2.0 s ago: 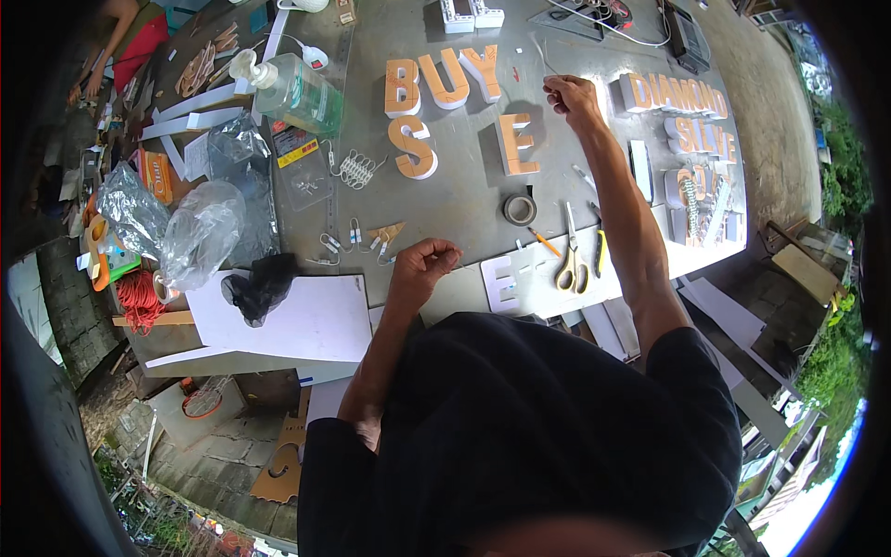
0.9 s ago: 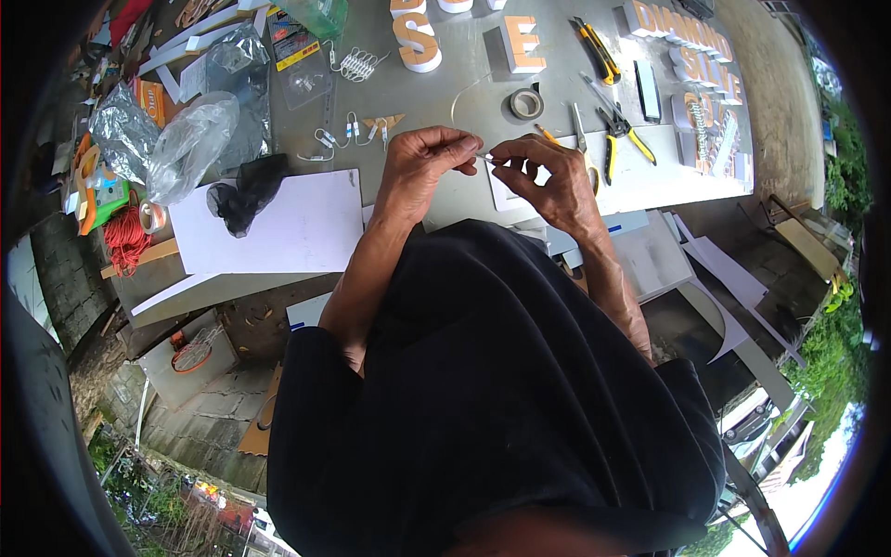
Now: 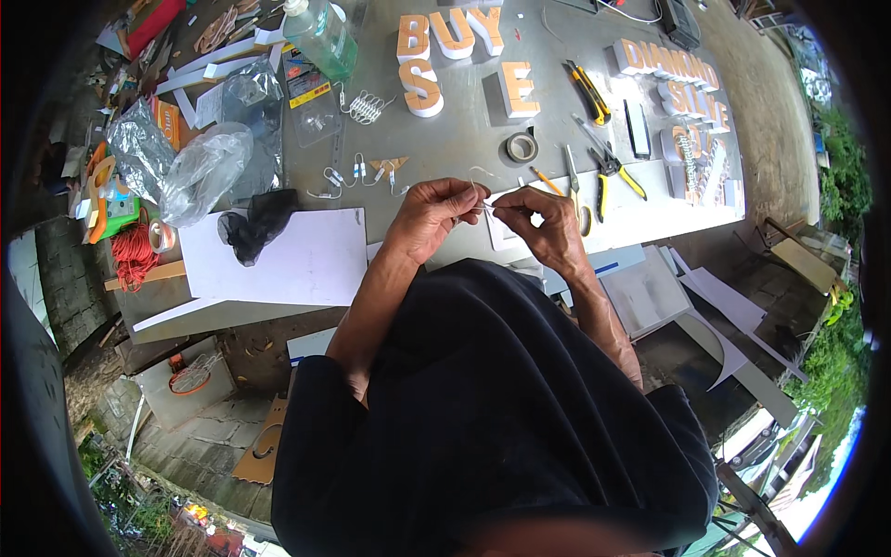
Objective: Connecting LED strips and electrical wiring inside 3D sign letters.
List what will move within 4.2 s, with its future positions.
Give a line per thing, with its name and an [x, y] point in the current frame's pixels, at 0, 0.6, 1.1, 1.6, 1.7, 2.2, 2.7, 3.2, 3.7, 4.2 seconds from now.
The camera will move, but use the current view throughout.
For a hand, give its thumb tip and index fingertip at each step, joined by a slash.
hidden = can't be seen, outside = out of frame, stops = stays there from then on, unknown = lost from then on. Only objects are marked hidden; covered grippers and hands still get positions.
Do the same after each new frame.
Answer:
short white wire: [473, 173] [453, 164] [447, 155] [442, 152] [444, 152] [469, 182] [467, 191] [483, 189] [480, 189] [463, 190]
small white LED module with leads: [486, 206] [479, 200] [472, 198] [470, 189] [472, 184] [455, 188] [457, 198] [454, 191] [450, 183] [447, 176]
left hand: [469, 192]/[478, 195] [468, 184]/[475, 184] [468, 178]/[472, 177] [463, 171]/[468, 171] [463, 168]/[468, 168] [455, 160]/[470, 167] [460, 169]/[474, 176] [471, 187]/[475, 184] [465, 186]/[469, 185] [451, 186]/[452, 185]
right hand: [500, 214]/[499, 205] [491, 214]/[489, 188] [485, 210]/[483, 191] [486, 195]/[481, 180] [488, 189]/[484, 177] [500, 180]/[498, 173] [505, 186]/[504, 178] [505, 190]/[502, 184] [498, 186]/[496, 183] [488, 194]/[489, 191]

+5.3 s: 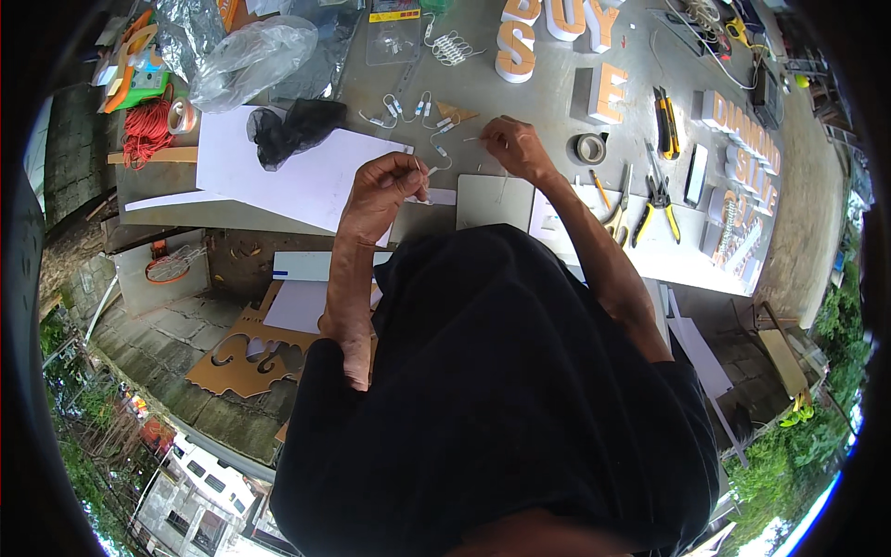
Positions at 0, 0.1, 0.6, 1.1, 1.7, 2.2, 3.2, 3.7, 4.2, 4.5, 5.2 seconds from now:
short white wire: [498, 159] [512, 157] [513, 207] [515, 204] [517, 211] [521, 218] [520, 207] [567, 186] [557, 216] [569, 215] [538, 208]
small white LED module with leads: [430, 173] [424, 186] [513, 181] hidden hidden hidden hidden hidden [541, 178] [540, 181] [538, 187]
left hand: [420, 178]/[423, 173] [417, 161]/[423, 158] [521, 154]/[524, 153] [524, 172]/[525, 166] [525, 171]/[525, 173] [513, 162]/[520, 167] [518, 168]/[521, 173] [511, 167]/[522, 166] [540, 164]/[550, 167] [551, 169]/[558, 174] [552, 165]/[554, 168]
right hand: [489, 143]/[488, 141] [508, 139]/[505, 139] [532, 168]/[533, 167] [532, 182]/[535, 176] [533, 184]/[530, 185] [546, 176]/[534, 182] [562, 196]/[563, 175] [616, 177]/[621, 170] [578, 211]/[578, 204] [586, 206]/[588, 200] [563, 211]/[561, 201]

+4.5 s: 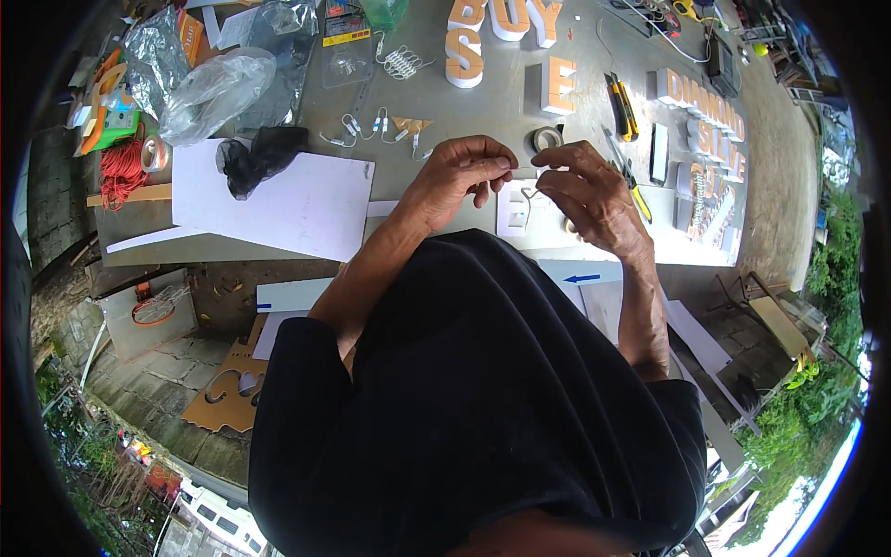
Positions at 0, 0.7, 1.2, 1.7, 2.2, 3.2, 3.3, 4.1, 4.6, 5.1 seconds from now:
short white wire: [529, 203] [500, 203] [515, 202] [521, 202] [514, 207] [510, 215] [511, 215] [520, 201] [501, 223] [522, 209]
small white LED module with leads: [498, 175] [497, 182] [507, 182] hidden hidden [496, 192] [496, 191] [506, 194] [516, 216] [499, 201]
left hand: [506, 162]/[514, 166] [508, 159]/[511, 161] [516, 175]/[515, 175] [526, 179]/[523, 179] [533, 186]/[530, 181] [523, 199]/[521, 192] [523, 199]/[521, 192] [515, 198]/[513, 195] [520, 205]/[521, 204] [518, 203]/[521, 200]
right hand: [545, 192]/[546, 186] [525, 202]/[520, 192] [537, 184]/[533, 173] [541, 184]/[542, 173] [546, 183]/[550, 176] [540, 193]/[539, 190] [540, 194]/[539, 190] [540, 202]/[537, 185] [537, 211]/[536, 200] [537, 210]/[531, 211]

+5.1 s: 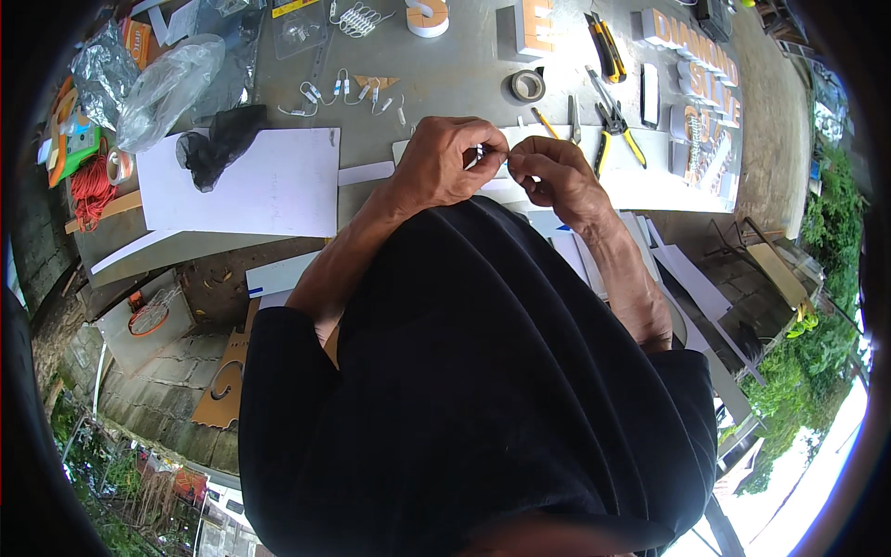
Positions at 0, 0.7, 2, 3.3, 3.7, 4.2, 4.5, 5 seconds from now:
short white wire: [504, 160] [506, 163] [501, 171] [502, 167] [482, 175] [488, 172] [470, 172] [468, 172]
right hand: [521, 160]/[514, 161] [519, 166]/[521, 160] [520, 169]/[521, 150] [512, 160]/[515, 171] [517, 162]/[515, 146] [519, 146]/[515, 151] [516, 151]/[515, 139] [517, 147]/[514, 156]

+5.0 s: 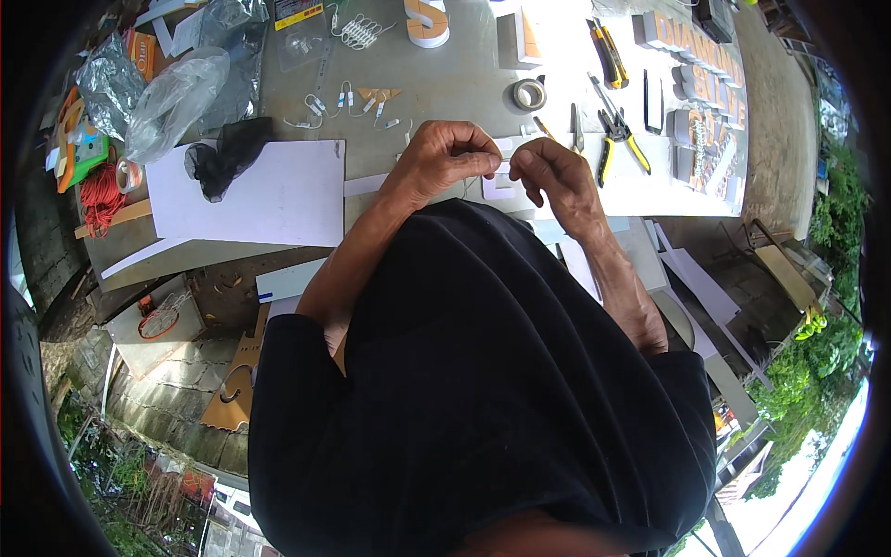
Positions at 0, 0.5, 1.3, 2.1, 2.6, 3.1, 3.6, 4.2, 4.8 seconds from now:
short white wire: [471, 184] [470, 185] [473, 187] [473, 195] [492, 186] [491, 186] [494, 175] [460, 162] [469, 135]
small white LED module with leads: hidden hidden [504, 166] [503, 174] [501, 161] [501, 161] [494, 152] [469, 136] [472, 121]
left hand: [497, 162]/[498, 161] [496, 162]/[499, 162] [498, 163]/[501, 162] [503, 171]/[505, 169] [496, 162]/[499, 157] [495, 164]/[498, 159] [493, 152]/[497, 148] [472, 124]/[472, 122] [470, 125]/[472, 115]
right hand: [518, 158]/[516, 167] [514, 169]/[518, 160] [518, 164]/[510, 155] [515, 170]/[513, 164] [514, 159]/[510, 148] [512, 160]/[514, 151] [510, 156]/[511, 144] [526, 151]/[516, 142] [497, 158]/[500, 127]

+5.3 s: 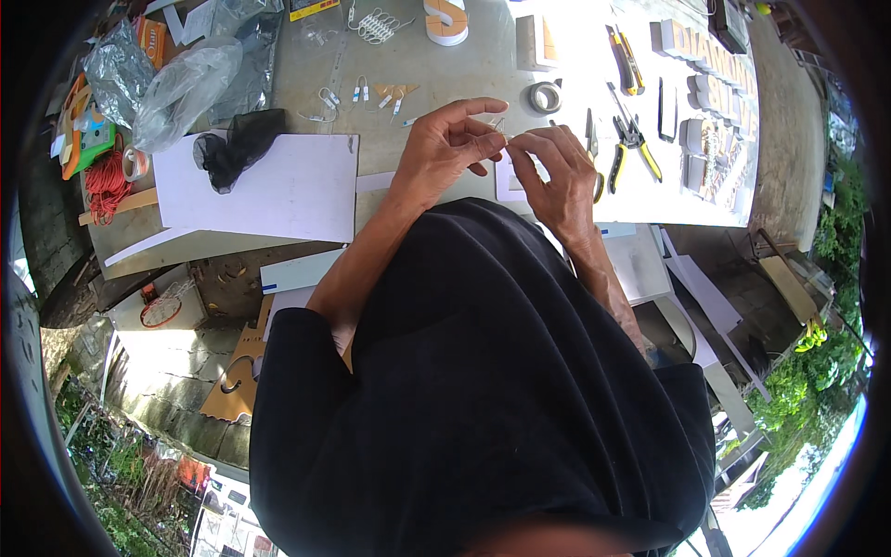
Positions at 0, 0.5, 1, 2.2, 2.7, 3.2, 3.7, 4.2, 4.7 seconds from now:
short white wire: [497, 132] [506, 150] [500, 144] [491, 135] [488, 130] [499, 173] [517, 173] [521, 187] [522, 187]
small white LED module with leads: [494, 124] [500, 130] [480, 111] [470, 109] [478, 122] [487, 137] [495, 143] [503, 144] [502, 149]
left hand: [502, 139]/[503, 115] [497, 139]/[500, 130] [478, 120]/[481, 115] [469, 118]/[472, 115] unknown
right hand: [513, 152]/[516, 145] [528, 137]/[531, 126] [500, 162]/[515, 131] [510, 159]/[513, 132] [507, 153]/[508, 136] [528, 153]/[528, 143] [544, 156]/[543, 145] [553, 148]/[553, 141] [550, 154]/[548, 154]

